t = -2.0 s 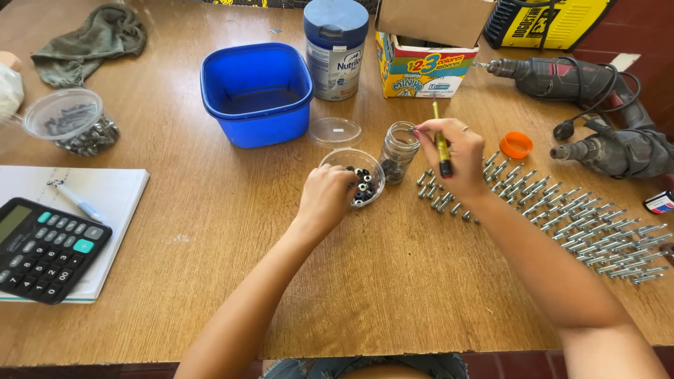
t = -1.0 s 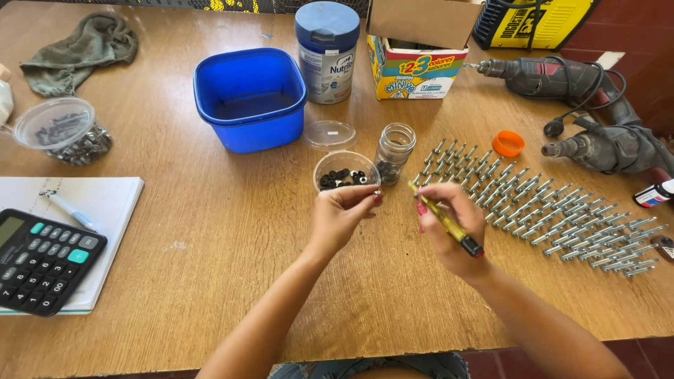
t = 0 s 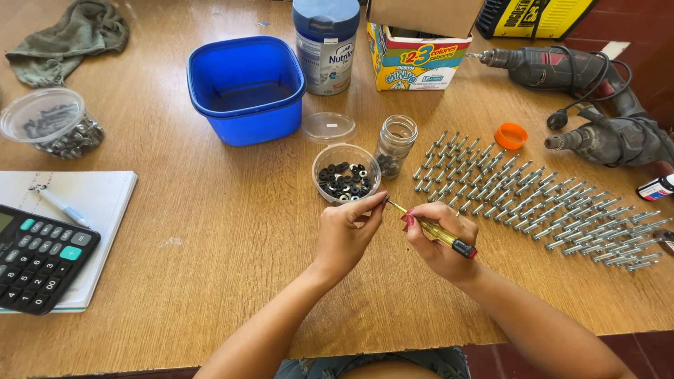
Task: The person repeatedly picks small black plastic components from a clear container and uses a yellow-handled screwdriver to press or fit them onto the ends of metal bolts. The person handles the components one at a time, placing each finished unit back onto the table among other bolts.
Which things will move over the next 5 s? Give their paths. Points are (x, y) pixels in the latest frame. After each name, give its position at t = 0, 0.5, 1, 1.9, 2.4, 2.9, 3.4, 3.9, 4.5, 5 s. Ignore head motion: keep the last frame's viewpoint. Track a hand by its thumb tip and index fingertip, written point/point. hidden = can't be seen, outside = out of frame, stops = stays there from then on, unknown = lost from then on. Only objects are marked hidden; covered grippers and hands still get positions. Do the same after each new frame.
yellow-handled screwdriver: (437, 233) (436, 234) (439, 229) (444, 231) (439, 231) (429, 230) (415, 145) (432, 177) (453, 213) (444, 242)
small black washer: (385, 198) (382, 197) (385, 200) (386, 200) (386, 201) (396, 209) hidden hidden hidden hidden
small black washer: hidden hidden hidden hidden hidden hidden hidden hidden (375, 184) (385, 200)
left hand: (382, 206)/(387, 191) (380, 206)/(384, 192) (381, 207)/(387, 193) (382, 207)/(387, 193) (380, 209)/(386, 194) (393, 215)/(395, 191) (336, 176)/(340, 177) (340, 176)/(342, 179) (372, 193)/(376, 178) (381, 200)/(386, 195)
right hand: (411, 218)/(414, 219) (411, 218)/(414, 221) (419, 213)/(418, 219) (421, 216)/(422, 219) (419, 215)/(420, 219) (397, 212)/(399, 211) (405, 128)/(399, 127) (422, 157)/(407, 147) (429, 197)/(419, 179) (413, 230)/(408, 221)

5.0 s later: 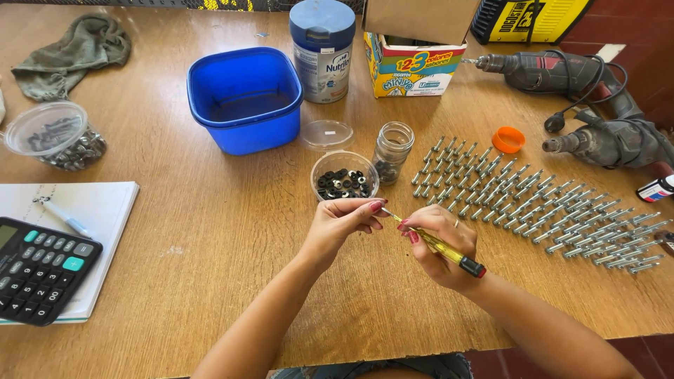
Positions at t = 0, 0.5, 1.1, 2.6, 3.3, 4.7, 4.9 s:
yellow-handled screwdriver: (440, 246) (441, 242) (448, 238) (450, 239) (448, 238) (428, 241) (428, 236)
small black washer: (381, 205) (386, 216) (383, 213) (384, 216) (384, 215) (388, 222) (389, 223)
left hand: (378, 205)/(383, 200) (385, 223)/(393, 203) (382, 219)/(390, 206) (380, 220)/(391, 210) (379, 218)/(390, 209) (381, 227)/(391, 218) (382, 227)/(390, 216)
right hand: (408, 235)/(403, 226) (409, 233)/(402, 227) (417, 232)/(406, 226) (417, 228)/(408, 230) (418, 226)/(407, 228) (393, 231)/(392, 224) (395, 226)/(392, 224)

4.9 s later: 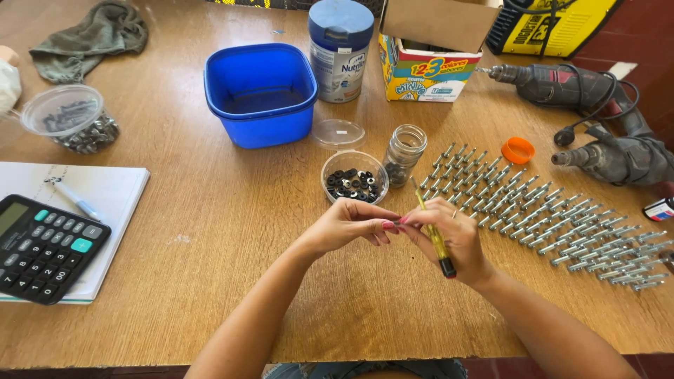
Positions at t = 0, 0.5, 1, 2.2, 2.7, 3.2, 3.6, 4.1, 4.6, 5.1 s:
yellow-handled screwdriver: (436, 238) (437, 155) (476, 200) (466, 226) (459, 240) stops
small black washer: hidden hidden hidden (384, 212) (389, 222) (392, 225) (395, 226) stops
left hand: (390, 227)/(398, 216) (345, 180)/(345, 177) (350, 170)/(350, 170) (385, 218)/(391, 202) (389, 230)/(391, 213) (393, 232)/(395, 215) (396, 234)/(397, 217) stops
right hand: (403, 226)/(402, 224) (414, 143)/(415, 142) (451, 182)/(449, 174) (428, 217)/(421, 206) (420, 233)/(426, 232) stops

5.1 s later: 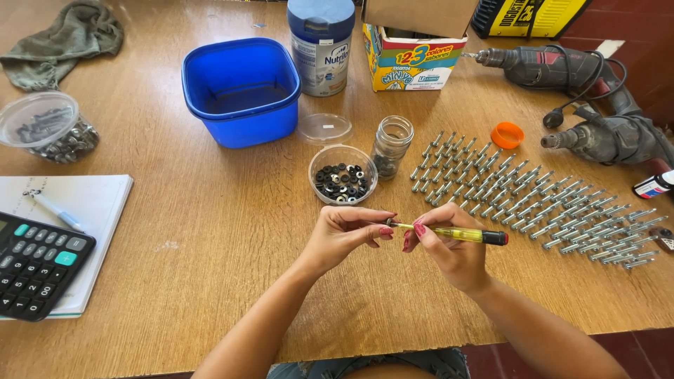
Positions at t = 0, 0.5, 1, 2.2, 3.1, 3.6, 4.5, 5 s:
yellow-handled screwdriver: (455, 232) (455, 235) (442, 250) (454, 177) (449, 212) (440, 231) stops
small black washer: hidden hidden hidden hidden (364, 187) (372, 198) (374, 195) (375, 201)
left hand: (391, 231)/(391, 213) (390, 233)/(391, 214) (385, 229)/(388, 216) (331, 164)/(333, 168) (362, 196)/(371, 180) (374, 205)/(377, 190) (371, 199)/(370, 187) (375, 208)/(373, 190)
right hand: (416, 227)/(418, 227) (414, 226)/(418, 229) (403, 235)/(406, 222) (428, 161)/(425, 155) (426, 202)/(421, 192) (408, 218)/(407, 208) (410, 215)/(404, 210) (410, 218)/(404, 214)

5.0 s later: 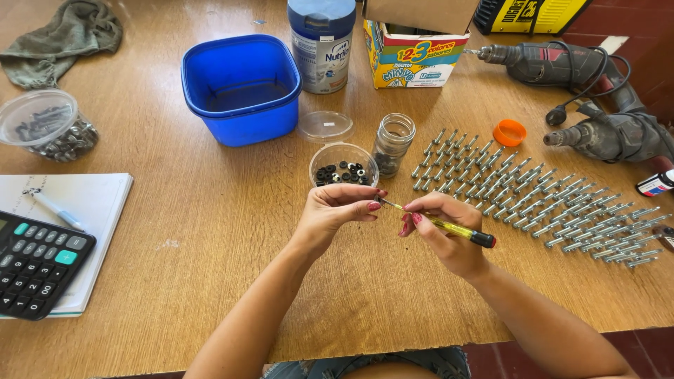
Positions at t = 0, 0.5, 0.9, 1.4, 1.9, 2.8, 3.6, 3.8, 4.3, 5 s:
yellow-handled screwdriver: (444, 225) (457, 226) (445, 239) (441, 240) (448, 230) (455, 218) (452, 215) (453, 212) (452, 212) (421, 230)
small black washer: (378, 199) (380, 201) (378, 204) (376, 210) (379, 209) (383, 209) (383, 210) (383, 208) (383, 209) (391, 210)
left hand: (377, 206)/(375, 189) (376, 207)/(382, 190) (373, 208)/(382, 191) (378, 222)/(381, 198) (383, 220)/(383, 198) (389, 221)/(387, 198) (389, 222)/(387, 199) (390, 222)/(388, 199) (389, 221)/(387, 199) (388, 214)/(388, 209)
right hand: (413, 217)/(407, 213) (421, 222)/(419, 214) (410, 228)/(415, 223) (404, 229)/(409, 226) (412, 222)/(411, 222) (418, 213)/(416, 212) (418, 210)/(415, 210) (421, 208)/(417, 207) (418, 207)/(416, 207) (390, 213)/(390, 210)

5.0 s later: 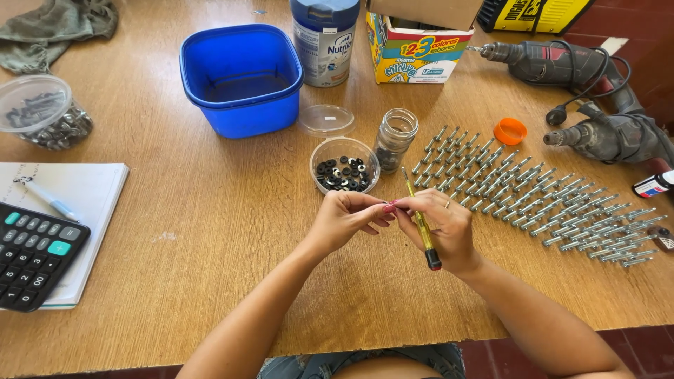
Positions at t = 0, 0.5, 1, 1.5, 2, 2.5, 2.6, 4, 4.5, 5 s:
yellow-handled screwdriver: (423, 226) (446, 166) (442, 146) (484, 184) (485, 198) (463, 216) stops
small black washer: (393, 206) (415, 144) hidden hidden hidden hidden hidden hidden hidden hidden
small black washer: hidden hidden hidden hidden (366, 175) (386, 219) (389, 221) stops
left hand: (390, 210)/(390, 205) (354, 184)/(350, 181) (344, 173)/(343, 169) (340, 168)/(338, 169) (364, 181)/(367, 168) (386, 230)/(390, 212) (387, 231)/(391, 213) stops
right hand: (393, 209)/(393, 205) (422, 153)/(423, 147) (421, 133)/(418, 126) (467, 164)/(453, 153) (450, 180)/(449, 158) (422, 213)/(412, 212) (420, 218)/(411, 218) stops

